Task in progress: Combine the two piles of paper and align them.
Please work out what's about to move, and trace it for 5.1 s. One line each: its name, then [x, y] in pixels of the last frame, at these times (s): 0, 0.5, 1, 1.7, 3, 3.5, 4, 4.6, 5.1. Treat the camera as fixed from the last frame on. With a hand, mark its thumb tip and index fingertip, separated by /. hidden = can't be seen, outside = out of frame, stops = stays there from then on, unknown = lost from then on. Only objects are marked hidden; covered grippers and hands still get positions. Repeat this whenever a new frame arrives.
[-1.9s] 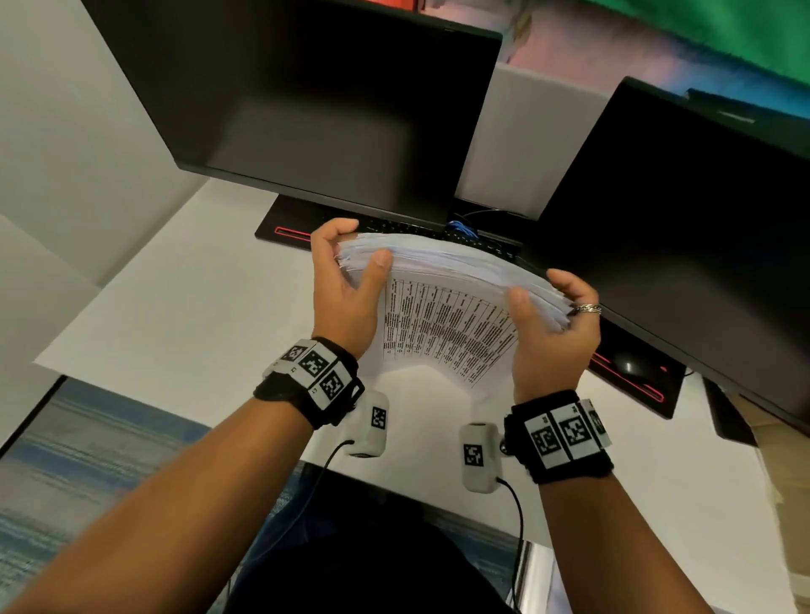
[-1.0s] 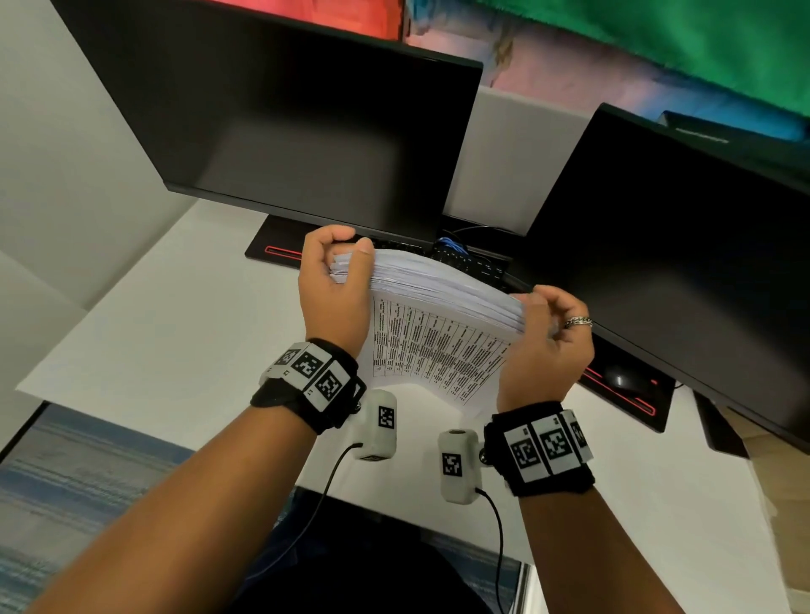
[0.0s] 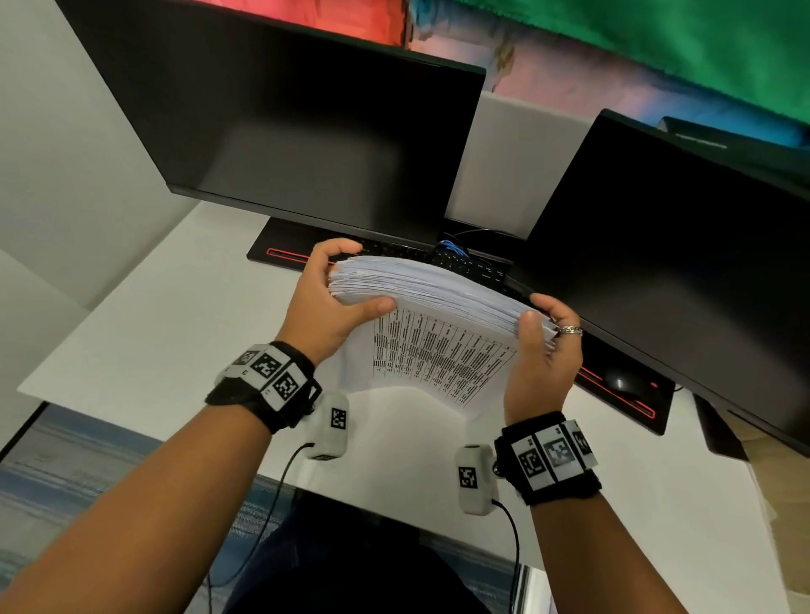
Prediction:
stack of printed paper sheets: [437, 329] [434, 329] [434, 327] [425, 227] [444, 336] [454, 341] stops
left hand: [395, 303]/[358, 247] [370, 260]/[356, 241] [360, 245]/[380, 249] [337, 229]/[332, 203] [397, 295]/[372, 270] [400, 272]/[398, 249] [394, 271]/[400, 270] [400, 264]/[405, 268] [398, 257]/[391, 237]
right hand: [528, 312]/[533, 298] [533, 310]/[535, 297] [480, 334]/[520, 306] [477, 296]/[569, 290] [505, 349]/[536, 316] [534, 330]/[560, 309] [523, 332]/[557, 314] [532, 326]/[560, 312] [518, 336]/[552, 312]

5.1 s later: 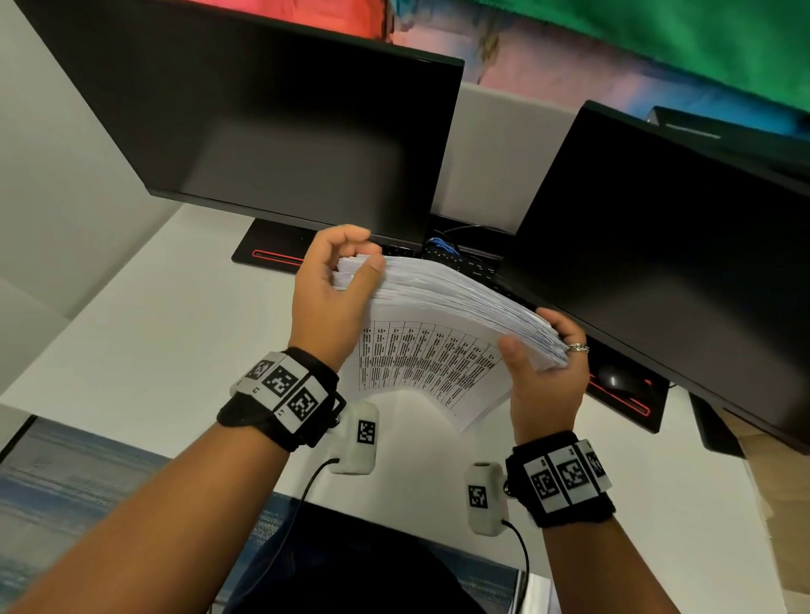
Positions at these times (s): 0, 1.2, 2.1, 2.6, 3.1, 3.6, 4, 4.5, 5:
stack of printed paper sheets: [433, 344] [430, 344] [431, 345] [448, 343] [448, 351] [443, 343] [448, 345] [447, 334] [441, 348]
left hand: [375, 260]/[367, 240] [353, 259]/[368, 260] [361, 246]/[367, 247] [395, 383]/[386, 262] [409, 326]/[378, 285] [370, 267]/[379, 264] [414, 326]/[382, 264] [410, 306]/[404, 275] [405, 338]/[403, 310]
right hand: [501, 339]/[537, 313] [489, 344]/[521, 322] [490, 342]/[517, 321] [508, 319]/[523, 310] [513, 327]/[543, 317] [552, 308]/[539, 312] [557, 300]/[557, 296] [510, 334]/[529, 320] [489, 350]/[544, 302]

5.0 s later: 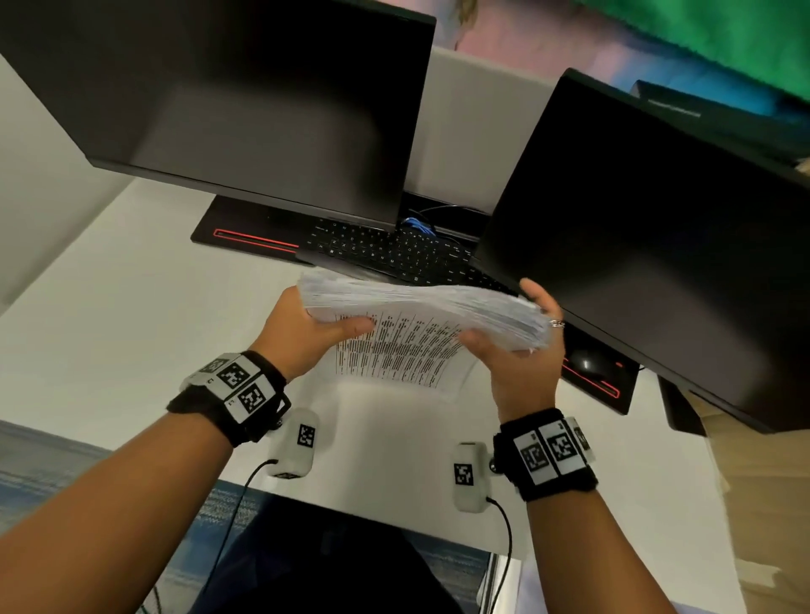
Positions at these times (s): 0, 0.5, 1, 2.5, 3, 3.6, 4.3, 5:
stack of printed paper sheets: [411, 335] [397, 301] [388, 325] [396, 346] stops
left hand: [373, 326]/[371, 296] [405, 279]/[377, 264] [324, 309]/[323, 283] [324, 349]/[323, 348] [325, 321]/[306, 297] [311, 298]/[306, 276] [307, 284]/[312, 278] [307, 275]/[317, 269]
right hand: [461, 338]/[518, 287] [406, 289]/[416, 264] [464, 312]/[472, 291] [450, 370]/[468, 347] [475, 352]/[507, 334] [473, 346]/[483, 332] [484, 347]/[484, 335] [487, 344]/[486, 346]

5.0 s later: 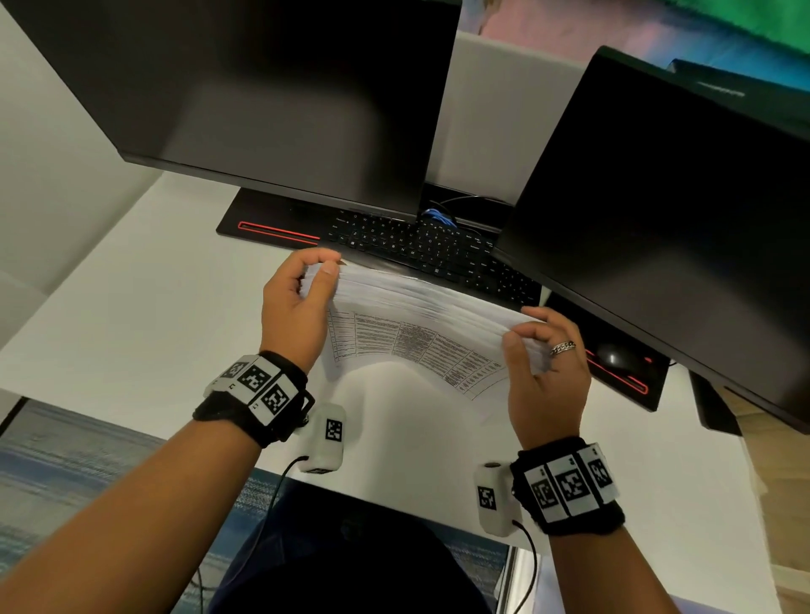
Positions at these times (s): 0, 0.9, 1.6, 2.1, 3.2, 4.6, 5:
left hand: [330, 264]/[339, 259] [340, 259]/[343, 262] [341, 256]/[346, 258] [337, 253]/[347, 255] [329, 257]/[339, 256] [360, 324]/[345, 292] [321, 285]/[339, 278]
right hand: [510, 335]/[510, 337] [524, 333]/[522, 332] [523, 322]/[525, 321] [515, 329]/[525, 337] [534, 349]/[544, 315] [487, 358]/[543, 312] [550, 331]/[546, 315]

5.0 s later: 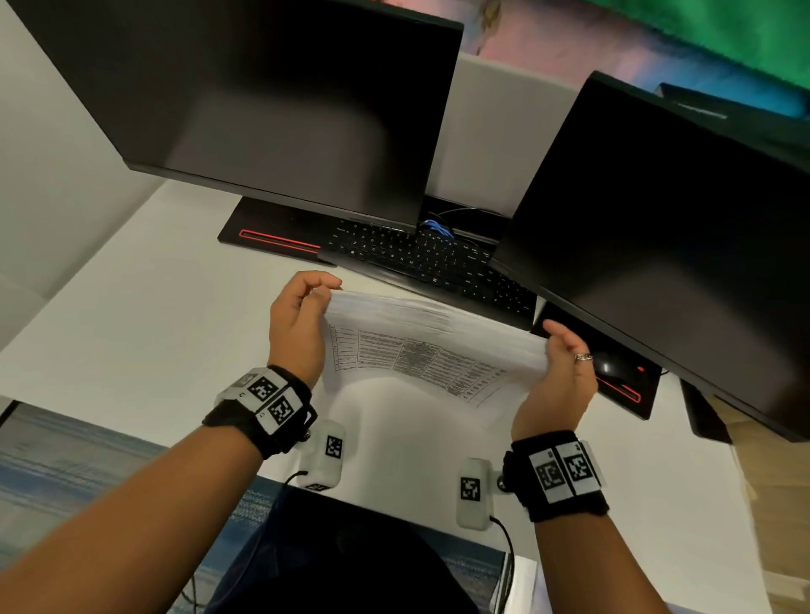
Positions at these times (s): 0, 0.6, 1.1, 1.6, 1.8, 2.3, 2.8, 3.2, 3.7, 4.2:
stack of printed paper sheets: [424, 351] [425, 351] [422, 347] [425, 324] [417, 332] [418, 332] [395, 292] [419, 286] [426, 317] [424, 316]
left hand: [325, 292]/[341, 285] [367, 345]/[348, 310] [363, 336]/[356, 317] [353, 299]/[331, 281] [321, 288]/[327, 286] [357, 301]/[345, 279] [421, 250]/[407, 238] [350, 265]/[270, 188] [382, 310]/[364, 278] [341, 249]/[356, 234]
right hand: [546, 339]/[542, 323] [500, 367]/[550, 326] [486, 356]/[564, 304] [483, 356]/[516, 346] [472, 359]/[512, 338] [479, 355]/[500, 338] [423, 302]/[439, 277] [462, 298]/[473, 274] [457, 333]/[491, 313] [507, 291]/[511, 280]

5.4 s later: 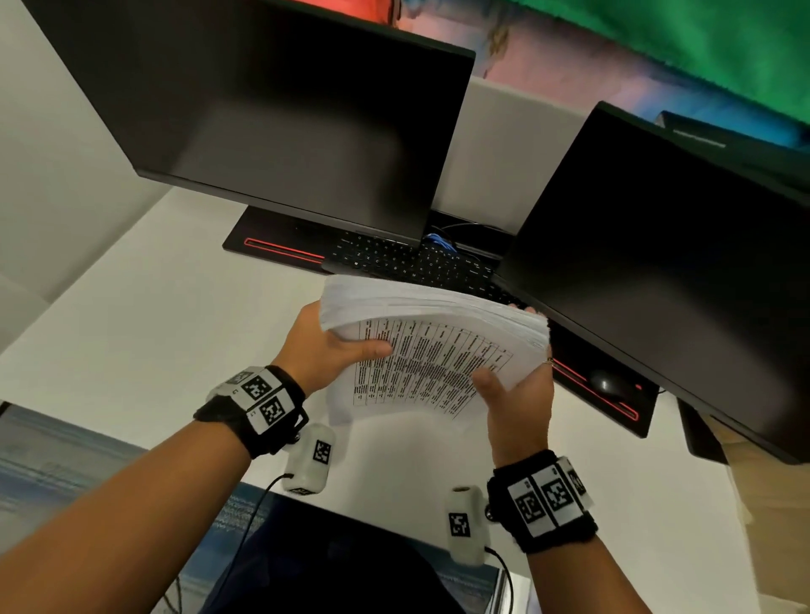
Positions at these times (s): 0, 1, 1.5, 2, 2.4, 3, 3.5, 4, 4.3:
stack of printed paper sheets: [428, 354] [439, 327] [439, 346] [434, 351] [432, 349] [431, 350] [431, 337] [430, 359] [433, 355]
left hand: [389, 351]/[383, 307] [387, 303]/[370, 280] [409, 334]/[376, 265] [370, 297]/[358, 267] [358, 294]/[352, 253] [349, 276]/[349, 240] [375, 324]/[364, 297] [393, 364]/[358, 313] [392, 336]/[372, 302]
right hand: [470, 358]/[524, 315] [472, 345]/[495, 331] [461, 363]/[484, 343] [457, 368]/[485, 346] [461, 362]/[492, 340] [457, 364]/[487, 343] [466, 360]/[490, 345] [453, 375]/[493, 344] [459, 367]/[481, 342]

